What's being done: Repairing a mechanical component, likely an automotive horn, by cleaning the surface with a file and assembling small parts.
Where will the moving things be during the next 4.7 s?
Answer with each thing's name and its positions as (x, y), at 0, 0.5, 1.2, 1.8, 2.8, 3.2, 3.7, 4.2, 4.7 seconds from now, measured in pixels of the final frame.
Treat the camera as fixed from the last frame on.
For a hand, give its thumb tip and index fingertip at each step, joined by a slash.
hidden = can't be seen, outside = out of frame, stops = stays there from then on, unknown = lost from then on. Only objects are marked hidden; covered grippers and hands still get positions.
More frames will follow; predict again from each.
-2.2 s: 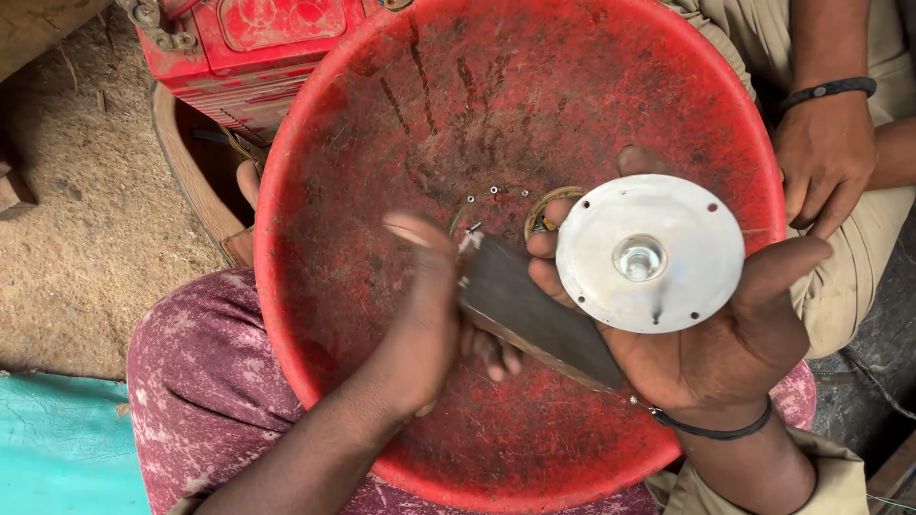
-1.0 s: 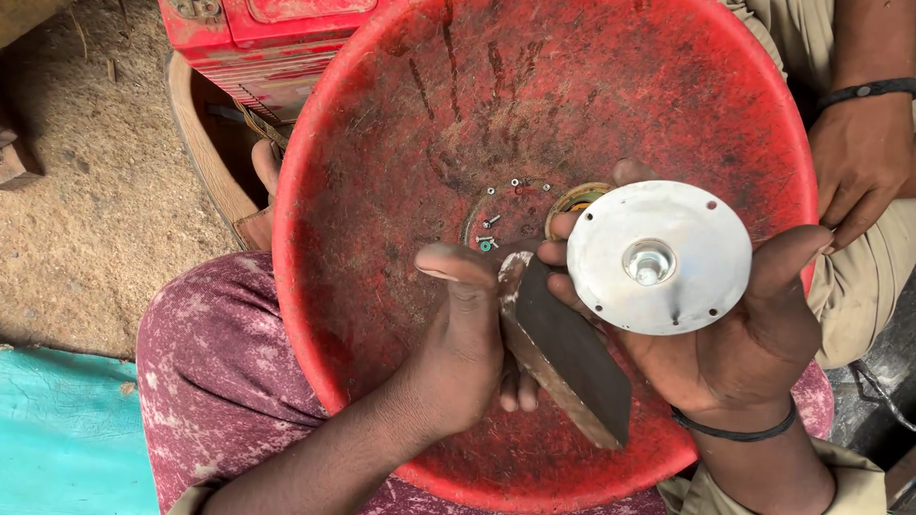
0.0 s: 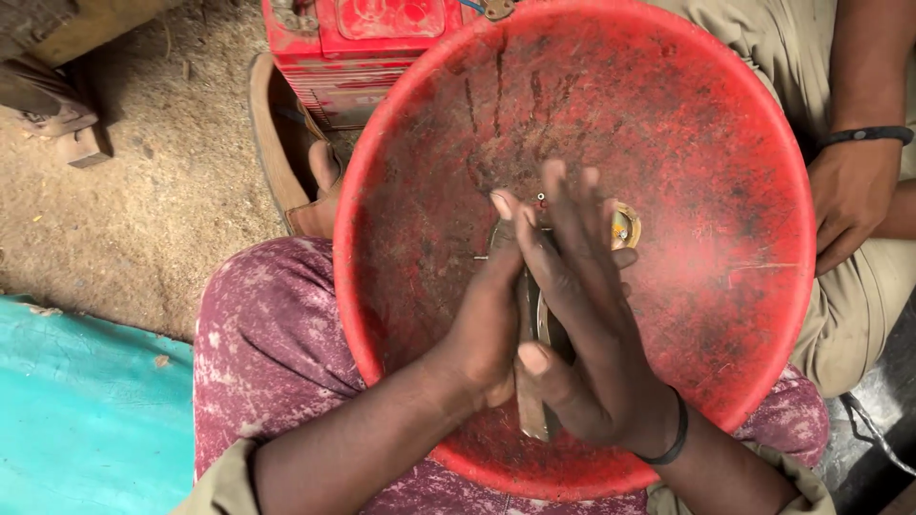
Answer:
round metal diaphragm disc with centre stud: (535, 308) (537, 271) (517, 312) (546, 295) (540, 301) (539, 306) (532, 307) (530, 299) (532, 316)
dark grey rectangular sharpening stone: (530, 343) (538, 363) (490, 290) (539, 350) (538, 347) (533, 340) (521, 328) (535, 357) (509, 302)
left hand: (501, 212)/(582, 206) (467, 209)/(547, 179) (438, 164)/(537, 180) (493, 193)/(556, 207) (486, 188)/(542, 224) (479, 180)/(539, 221) (469, 177)/(521, 198) (473, 211)/(523, 200) (461, 180)/(512, 210)
right hand: (524, 355)/(523, 215) (520, 292)/(525, 183) (526, 334)/(513, 225) (567, 293)/(558, 183) (558, 285)/(531, 211) (557, 283)/(520, 212) (545, 283)/(510, 219) (549, 286)/(524, 212) (549, 297)/(518, 219)

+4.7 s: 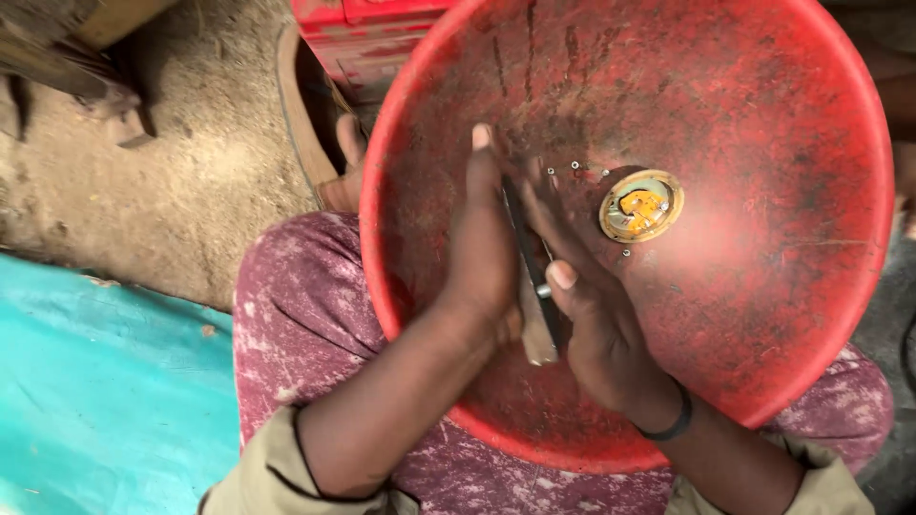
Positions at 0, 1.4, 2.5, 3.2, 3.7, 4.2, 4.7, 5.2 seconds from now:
round metal diaphragm disc with centre stud: (550, 283) (562, 283) (548, 290) (594, 260) (578, 282) (719, 222) (727, 242) (732, 249)
dark grey rectangular sharpening stone: (530, 272) (561, 330) (556, 334) (592, 361) (563, 329) (577, 375) (578, 324) (565, 322)
left hand: (476, 146)/(532, 177) (503, 196)/(560, 202) (506, 204)/(574, 251) (540, 216)/(593, 233) (541, 198)/(579, 243) (595, 227)/(639, 280) (551, 194)/(628, 279) (560, 196)/(622, 248)
right hand: (566, 262)/(534, 183) (575, 275)/(547, 190) (572, 264)/(542, 174) (612, 252)/(570, 158) (603, 277)/(563, 178) (829, 165)/(685, 125) (836, 182)/(690, 155) (851, 195)/(691, 171)

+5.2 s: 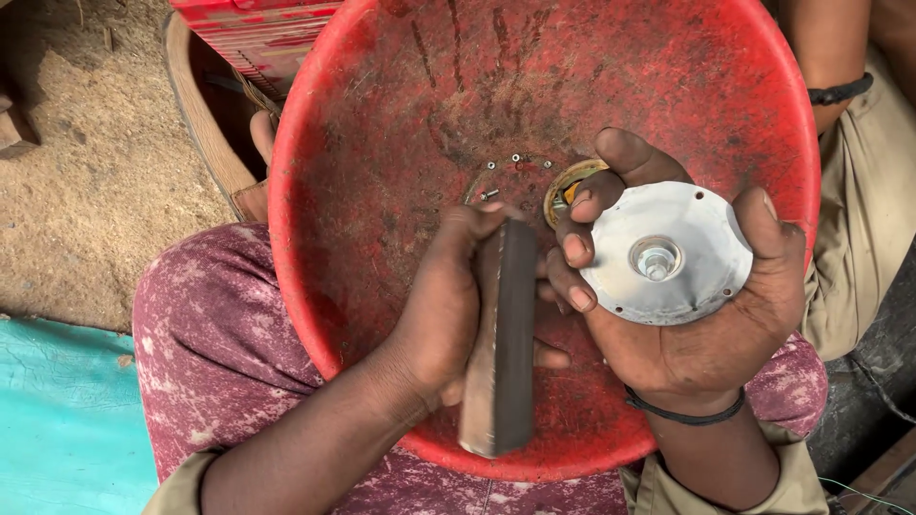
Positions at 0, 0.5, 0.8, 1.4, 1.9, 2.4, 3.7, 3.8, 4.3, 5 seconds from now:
round metal diaphragm disc with centre stud: (664, 253) (584, 272) (566, 251) (568, 280) (563, 286) (558, 282) (564, 278) (546, 291) (549, 292) (578, 265)
dark grey rectangular sharpening stone: (501, 336) (508, 331) (520, 341) (522, 347) (520, 378) (512, 381) (522, 364) (520, 357) (516, 376) (517, 433)
left hand: (488, 200)/(558, 252) (511, 216)/(578, 236) (522, 236)/(581, 239) (528, 245)/(578, 247) (532, 249)/(568, 248) (523, 245)/(558, 248) (521, 234)/(546, 225) (512, 229)/(542, 225) (515, 232)/(549, 234) (514, 253)/(546, 228)
right hand: (780, 191)/(618, 169) (585, 286)/(553, 154) (585, 246)/(524, 179) (561, 214)/(570, 242) (561, 218)/(563, 242) (543, 227)/(565, 221) (565, 205)/(551, 225) (548, 224)/(537, 230) (552, 216)/(542, 216) (585, 198)/(566, 211)

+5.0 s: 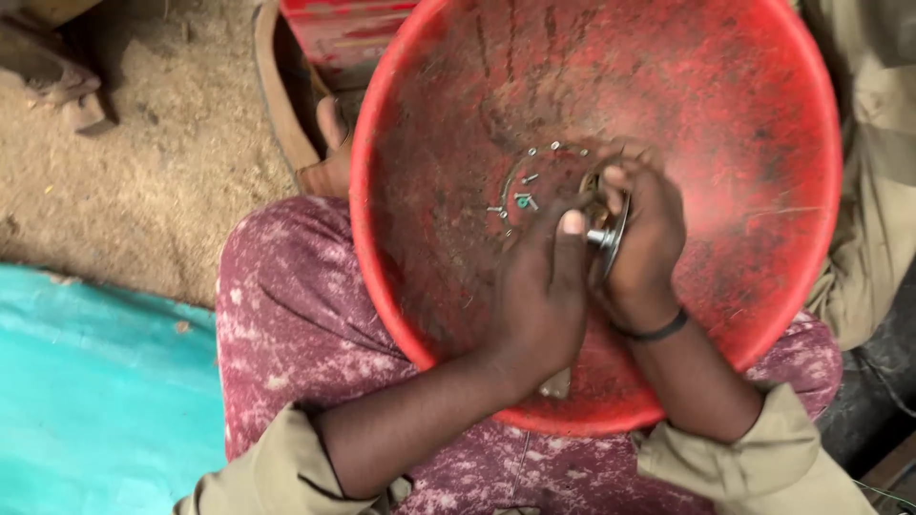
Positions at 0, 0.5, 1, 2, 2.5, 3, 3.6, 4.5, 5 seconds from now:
round metal diaphragm disc with centre stud: (613, 239) (589, 271) (593, 269) (584, 305) (617, 261) (628, 246) (637, 249) (762, 280) (751, 282)
dark grey rectangular sharpening stone: (561, 372) (548, 358) (557, 364) (543, 363) (551, 378) (555, 374) (571, 334) (593, 284) (580, 314)
left hand: (568, 215)/(591, 200) (570, 198)/(580, 172) (559, 194)/(579, 183) (566, 196)/(599, 167) (580, 207)/(592, 164) (585, 206)/(602, 164) (614, 221)/(620, 166) (565, 193)/(611, 197) (593, 211)/(611, 240)
right hand: (621, 180)/(604, 191) (611, 194)/(591, 185) (607, 203)/(589, 210) (627, 218)/(601, 215) (651, 193)/(612, 201) (646, 182)/(626, 189) (668, 178)/(640, 170) (790, 194)/(767, 260) (789, 199)/(757, 254)

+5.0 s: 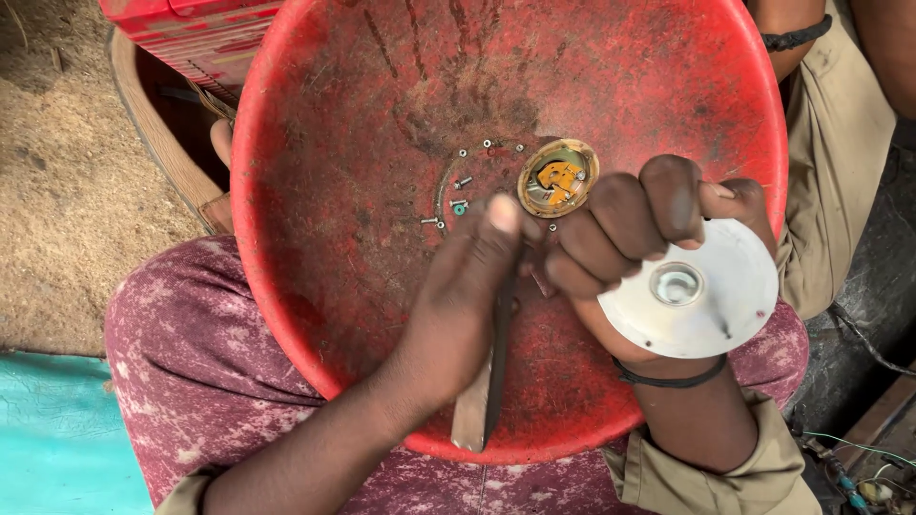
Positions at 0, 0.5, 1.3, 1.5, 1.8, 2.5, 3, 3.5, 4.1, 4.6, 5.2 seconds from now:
round metal diaphragm disc with centre stud: (687, 286) (656, 308) (688, 282) (727, 242) (785, 236) (897, 261) (882, 309) (721, 418) (696, 417) (672, 422) (729, 426)
dark grey rectangular sharpening stone: (488, 351) (517, 314) (514, 293) (451, 237) (421, 254) (400, 257) stops
small reddish-brown sandpaper strip: (540, 276) (540, 276) (540, 276) (540, 276) (540, 276) (540, 276) (624, 334) (710, 394) hidden hidden (708, 419)
left hand: (504, 217)/(537, 242) (624, 305)/(587, 255) (567, 286)/(544, 274) (501, 205)/(485, 196) (448, 197)/(417, 162) (506, 296)/(533, 274) (598, 351)/(596, 334) (690, 414)/(694, 406) (683, 417)/(697, 396) (669, 419)/(695, 401) (694, 432)/(703, 415)
right hand: (721, 184)/(692, 251) (709, 219)/(673, 283) (730, 183)/(699, 263) (775, 152)/(746, 223) (831, 148)/(806, 215) outside outside (762, 388)/(743, 409) (748, 370)/(731, 375) (727, 378)/(713, 380) (777, 389)/(755, 412)

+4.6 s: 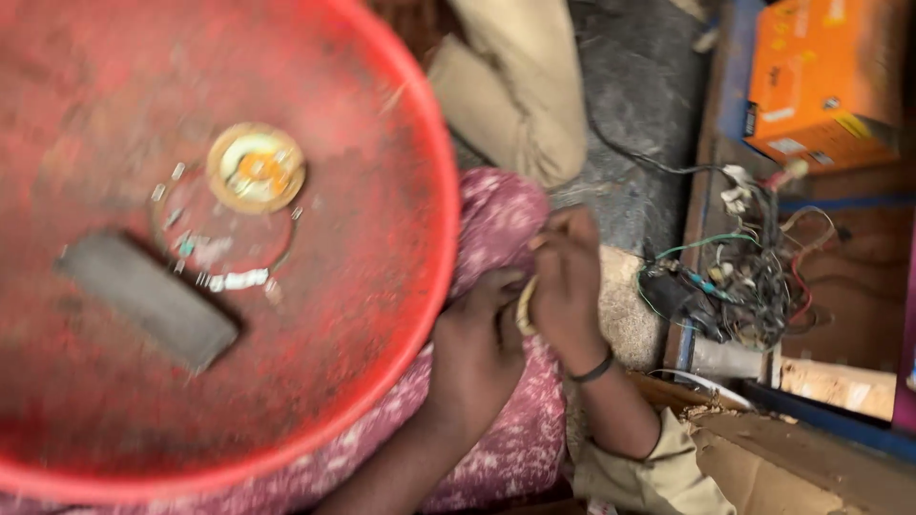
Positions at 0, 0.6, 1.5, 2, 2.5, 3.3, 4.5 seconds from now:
round metal diaphragm disc with centre stud: (527, 305) (581, 277) (596, 264) (560, 265) (580, 254) (551, 267) (575, 273)
left hand: (509, 304)/(515, 275) (528, 303)/(525, 283) (517, 300)/(513, 293) (520, 304)/(518, 302) (523, 314)/(523, 318) (518, 310)/(519, 317) (530, 296)/(518, 314)
right hand: (545, 237)/(543, 246) (599, 219)/(595, 251) (613, 217)/(589, 220) (587, 202)/(575, 185) (605, 203)/(596, 192) (581, 201)/(565, 191) (587, 209)/(575, 206)

